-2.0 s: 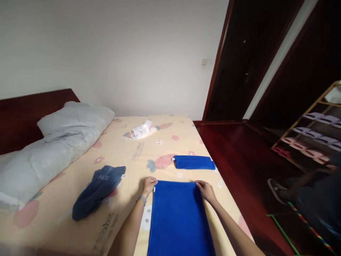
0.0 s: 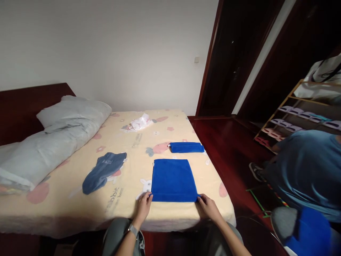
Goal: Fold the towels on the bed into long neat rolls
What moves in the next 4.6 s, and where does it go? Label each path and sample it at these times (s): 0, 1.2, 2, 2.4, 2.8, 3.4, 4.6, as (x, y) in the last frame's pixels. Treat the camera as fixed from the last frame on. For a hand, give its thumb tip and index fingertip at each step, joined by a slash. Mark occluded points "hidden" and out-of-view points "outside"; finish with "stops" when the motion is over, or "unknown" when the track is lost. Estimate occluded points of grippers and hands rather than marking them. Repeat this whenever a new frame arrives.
bright blue towel: (173, 181) (173, 184) (173, 186) (174, 186) (174, 186) (173, 185) (173, 189)
left hand: (152, 195)/(153, 194) (149, 198)/(151, 198) (162, 215)/(165, 204) (169, 222)/(172, 203) (167, 220)/(169, 203) (159, 218)/(158, 201) (148, 214)/(153, 211)
right hand: (198, 196)/(196, 197) (200, 197)/(198, 199) (197, 205)/(194, 198) (176, 225)/(171, 207) (177, 217)/(176, 202) (189, 213)/(191, 200) (206, 214)/(198, 207)

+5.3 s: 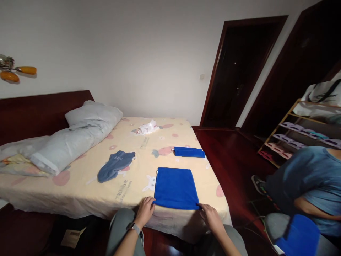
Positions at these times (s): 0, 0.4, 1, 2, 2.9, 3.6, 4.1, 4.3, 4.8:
left hand: (153, 204)/(157, 200) (155, 198)/(155, 193) (153, 197)/(156, 194) (169, 209)/(173, 196) (170, 213)/(176, 196) (157, 208)/(164, 193) (154, 203)/(161, 194) (154, 199)/(160, 191) (155, 192)/(156, 189)
right hand: (202, 211)/(197, 204) (199, 201)/(197, 196) (199, 199)/(199, 195) (194, 204)/(190, 197) (184, 210)/(179, 195) (195, 210)/(191, 196) (197, 207)/(191, 198) (198, 204)/(193, 196) (199, 198)/(197, 194)

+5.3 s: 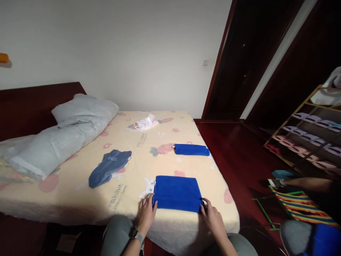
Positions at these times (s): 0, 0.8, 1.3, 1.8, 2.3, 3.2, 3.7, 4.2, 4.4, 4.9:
left hand: (155, 201)/(154, 194) (176, 214)/(180, 199) (167, 215)/(168, 200) (159, 213)/(160, 200) (155, 221)/(156, 205) (162, 218)/(167, 204) (160, 207)/(167, 196) (156, 200)/(158, 192) (155, 198)/(157, 192) (155, 200)/(154, 192)
right hand: (202, 205)/(201, 200) (182, 215)/(178, 201) (184, 217)/(182, 202) (194, 215)/(193, 203) (203, 237)/(200, 219) (197, 227)/(191, 212) (198, 216)/(192, 200) (200, 207)/(196, 199) (200, 205)/(199, 198) (200, 204)/(201, 197)

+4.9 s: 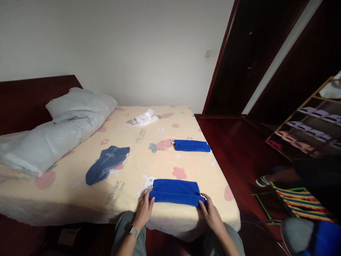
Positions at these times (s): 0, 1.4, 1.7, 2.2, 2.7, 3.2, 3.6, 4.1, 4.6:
bright blue towel: (176, 192) (176, 191) (176, 192) (176, 190) (177, 182) (176, 181) (176, 181) (177, 183) (178, 185)
left hand: (153, 197)/(152, 189) (166, 205)/(167, 190) (156, 203)/(160, 191) (151, 197)/(157, 189) (156, 178)/(154, 175) (156, 177)/(157, 174) (163, 184)/(170, 174) (154, 183)/(164, 177) (153, 186)/(165, 182)
right hand: (200, 202)/(200, 194) (185, 208)/(185, 193) (198, 206)/(195, 193) (201, 202)/(197, 193) (198, 185)/(198, 178) (197, 182)/(195, 177) (189, 186)/(185, 175) (197, 187)/(191, 178) (199, 190)/(193, 181)

